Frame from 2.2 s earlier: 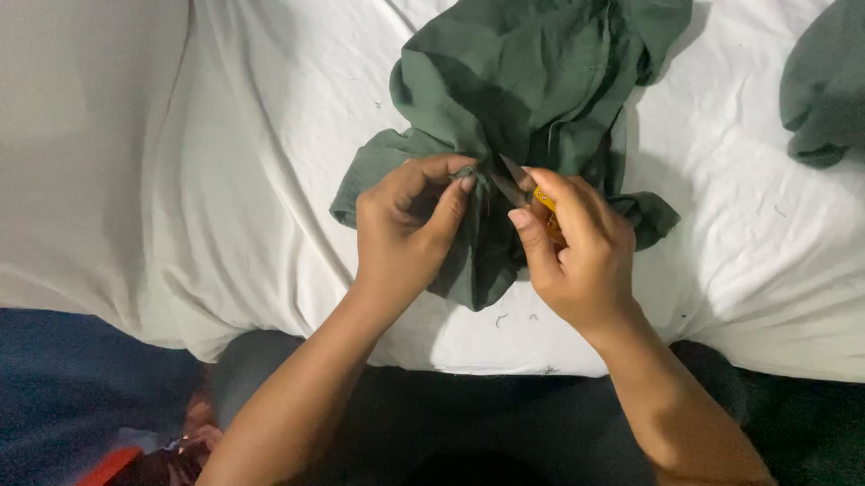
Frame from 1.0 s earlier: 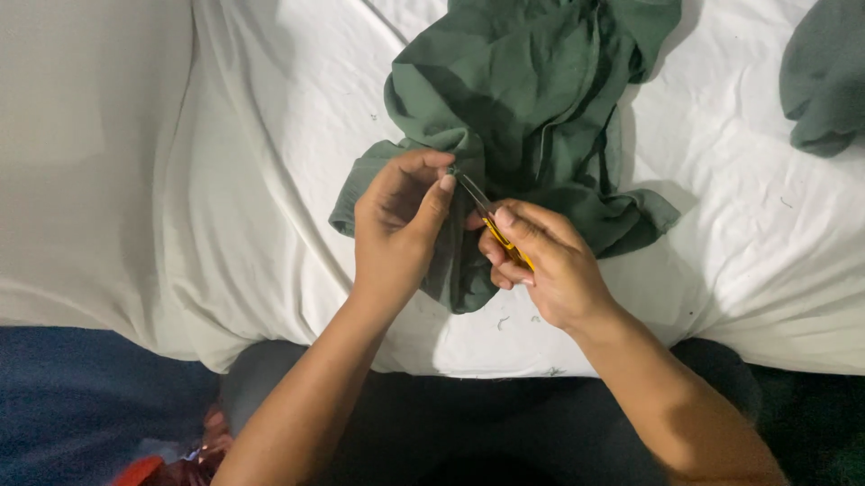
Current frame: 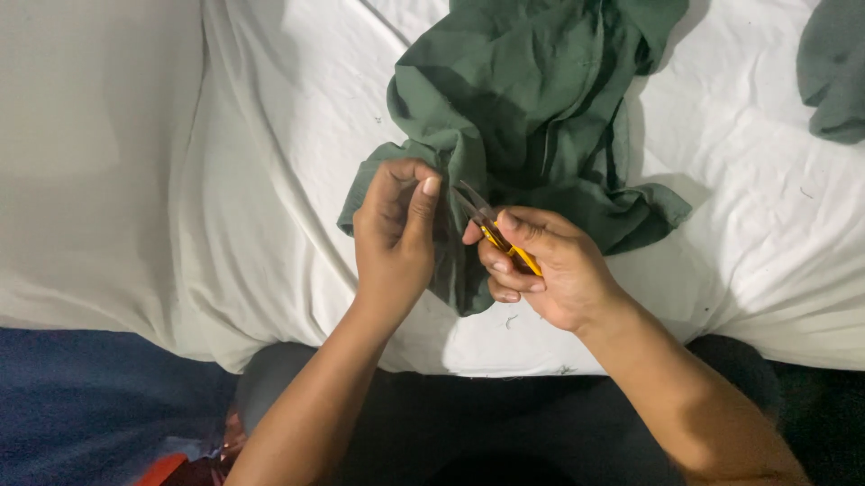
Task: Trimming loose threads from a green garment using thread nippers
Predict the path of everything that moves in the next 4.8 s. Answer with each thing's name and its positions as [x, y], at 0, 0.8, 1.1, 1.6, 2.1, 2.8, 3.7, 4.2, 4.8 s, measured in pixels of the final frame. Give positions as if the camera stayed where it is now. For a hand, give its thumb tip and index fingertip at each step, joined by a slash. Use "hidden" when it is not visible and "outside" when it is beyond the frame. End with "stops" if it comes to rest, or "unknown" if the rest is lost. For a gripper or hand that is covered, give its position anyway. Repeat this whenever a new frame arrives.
yellow thread nippers: [495, 234] [496, 239] [497, 237] [498, 231] [537, 214] [595, 265] [600, 203] [591, 186] [575, 131]
left hand: [427, 177]/[434, 179] [432, 178]/[440, 181] [438, 181]/[445, 185] [439, 183]/[446, 187] [453, 191]/[457, 202] [457, 232]/[456, 241] [472, 203]/[471, 212] [489, 218]/[486, 223] [493, 230]/[490, 224]
right hand: [503, 215]/[476, 233] [503, 221]/[474, 239] [503, 213]/[476, 236] [501, 212]/[480, 233] [493, 224]/[499, 201] [552, 280]/[558, 297] [556, 198]/[559, 237] [559, 181]/[550, 202] [532, 134]/[536, 147]

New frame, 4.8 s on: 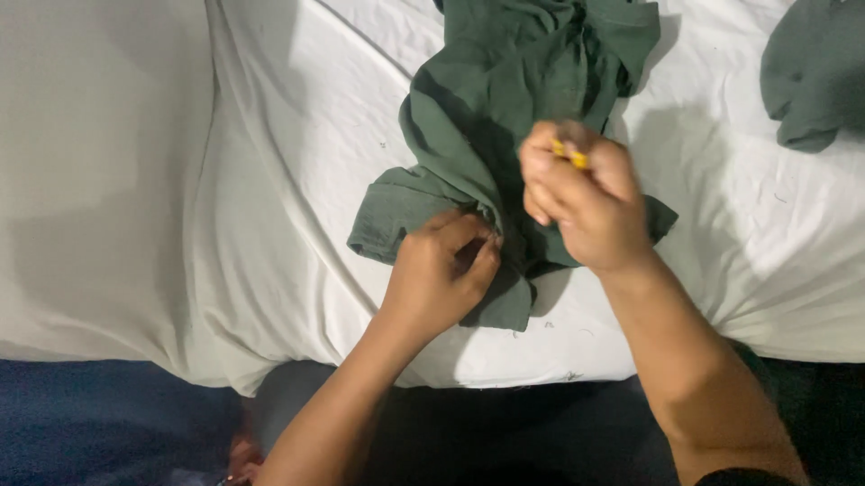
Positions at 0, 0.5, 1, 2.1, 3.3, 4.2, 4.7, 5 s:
green garment: [511, 132] [528, 104] [517, 121] [516, 108] [501, 125] [510, 126] [520, 123] [534, 119]
yellow thread nippers: [569, 151] [474, 126] [578, 263] [506, 154] [510, 276] [507, 284] [641, 193] [648, 198]
left hand: [497, 244]/[494, 238] [444, 162]/[446, 192] [444, 175]/[438, 182] [440, 178]/[428, 159] [412, 170]/[404, 153] [418, 173]/[417, 156] [468, 216]/[454, 155] [445, 212]/[447, 180]
right hand: [530, 155]/[534, 167] [462, 144]/[467, 146] [532, 285]/[547, 301] [484, 150]/[485, 156] [483, 264]/[490, 285] [442, 300]/[497, 241] [598, 172]/[602, 191] [611, 181]/[611, 193]

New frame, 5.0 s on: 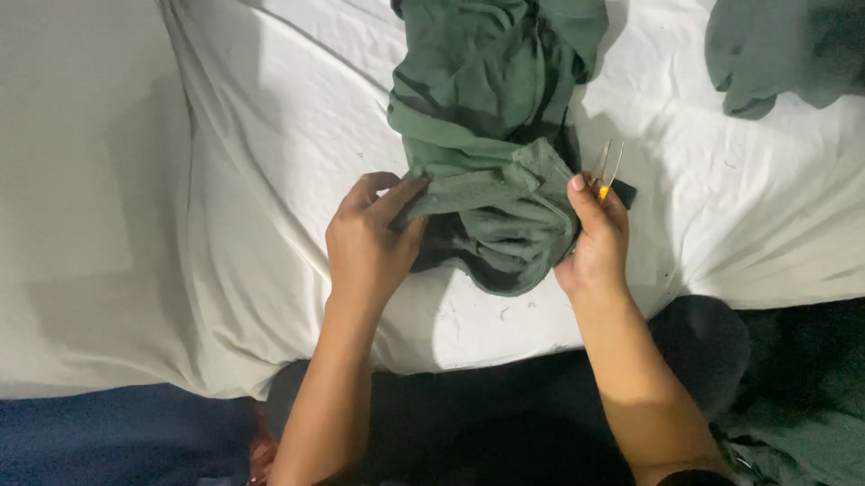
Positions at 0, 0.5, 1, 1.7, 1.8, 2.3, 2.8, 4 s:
green garment: [493, 128] [495, 131] [498, 128] [514, 140] [513, 140] stops
yellow thread nippers: [603, 186] [588, 172] [564, 157] [579, 199] [573, 196] [567, 200] [638, 162] [570, 190]
left hand: [424, 215]/[422, 186] [467, 229]/[455, 220] [516, 205]/[501, 178] [518, 209]/[516, 207] [518, 209]/[518, 209] [519, 216]/[518, 211] [516, 208]/[514, 205] [511, 201]/[517, 189]
right hand: [569, 174]/[571, 185] [562, 172]/[570, 174] [531, 169]/[539, 152] [535, 200]/[555, 183] [538, 186]/[556, 185] [535, 187]/[537, 189] [608, 155]/[599, 180] [536, 187]/[540, 173]

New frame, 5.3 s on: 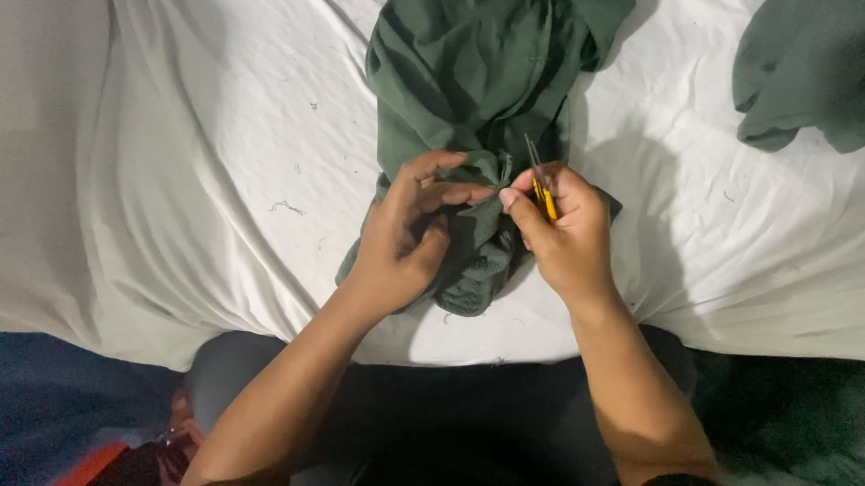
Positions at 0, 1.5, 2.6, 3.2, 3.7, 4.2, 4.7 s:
yellow thread nippers: [543, 189] [540, 193] [562, 188] [552, 202] [551, 201] [542, 230] [602, 219]
left hand: [440, 227]/[460, 157] [450, 192]/[460, 177] [472, 221]/[469, 201] [443, 184]/[440, 182] [473, 234]/[455, 200] [447, 198]/[451, 194] [437, 188]/[443, 189]
right hand: [505, 194]/[514, 194] [489, 209]/[505, 191] [501, 193]/[531, 194] [495, 206]/[524, 209] [495, 204]/[522, 205] [501, 205]/[513, 200] [568, 210]/[569, 227]

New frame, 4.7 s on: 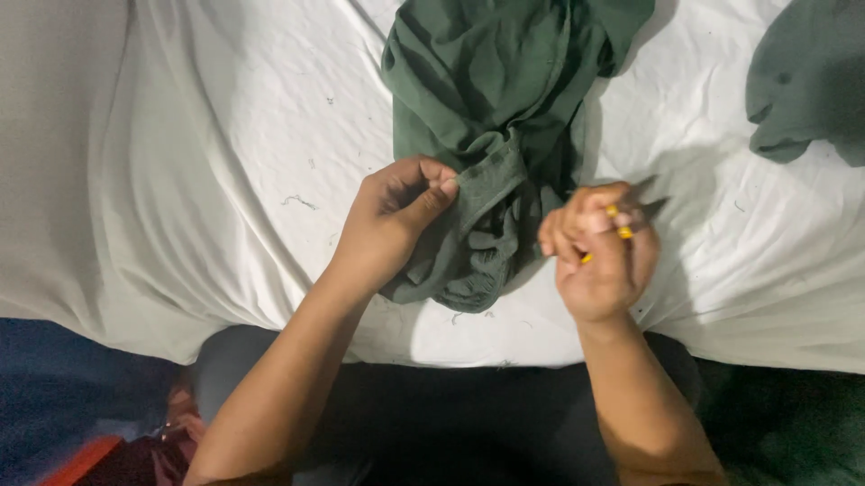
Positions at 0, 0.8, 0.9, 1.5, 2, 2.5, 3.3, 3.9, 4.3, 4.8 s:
green garment: [493, 127] [501, 122] [502, 123] [499, 127] [497, 127] [503, 129] [505, 132] [512, 125] stops
yellow thread nippers: [620, 221] [550, 207] [551, 210] [676, 185] [539, 208] [597, 181] [572, 215] [524, 211] [507, 219] [513, 228]
left hand: [453, 186]/[458, 187] [494, 214]/[468, 206] [488, 213]/[471, 204] [437, 198]/[466, 176] [434, 206]/[472, 171] [487, 217]/[489, 160] [429, 187]/[445, 165] [503, 279]/[483, 191] [467, 250]/[462, 197] [468, 211]/[478, 202]
right hand: [586, 212]/[586, 229] [515, 188]/[520, 179] [516, 187]/[522, 185] [630, 176]/[622, 202] [516, 188]/[523, 193] [561, 169]/[579, 157] [528, 204]/[542, 179] [506, 208]/[497, 165] [499, 226]/[493, 194] [489, 229]/[489, 200]

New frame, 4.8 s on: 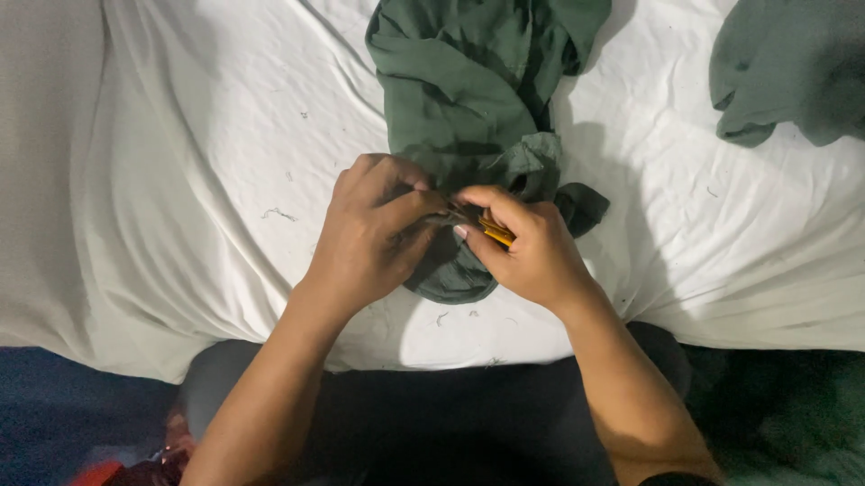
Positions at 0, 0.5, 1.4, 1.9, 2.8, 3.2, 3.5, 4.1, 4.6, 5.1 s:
yellow thread nippers: [487, 227] [515, 232] [505, 238] [504, 243] [614, 245] [541, 202] [525, 195] [540, 218] [547, 220] [513, 228]
left hand: [437, 212]/[446, 202] [448, 214]/[451, 208] [448, 207]/[447, 217] [443, 210]/[444, 209] [441, 201]/[432, 190] [441, 202]/[445, 197] [449, 212]/[462, 217] [442, 207]/[438, 205] [449, 205]/[450, 209] [458, 219]/[465, 212]
right hand: [463, 229]/[461, 201] [474, 224]/[475, 205] [463, 225]/[471, 201] [463, 221]/[470, 207] [574, 267]/[576, 274] [507, 189]/[506, 171] [499, 184]/[500, 171] [494, 199]/[507, 195] [510, 194]/[517, 200] [477, 208]/[483, 205]

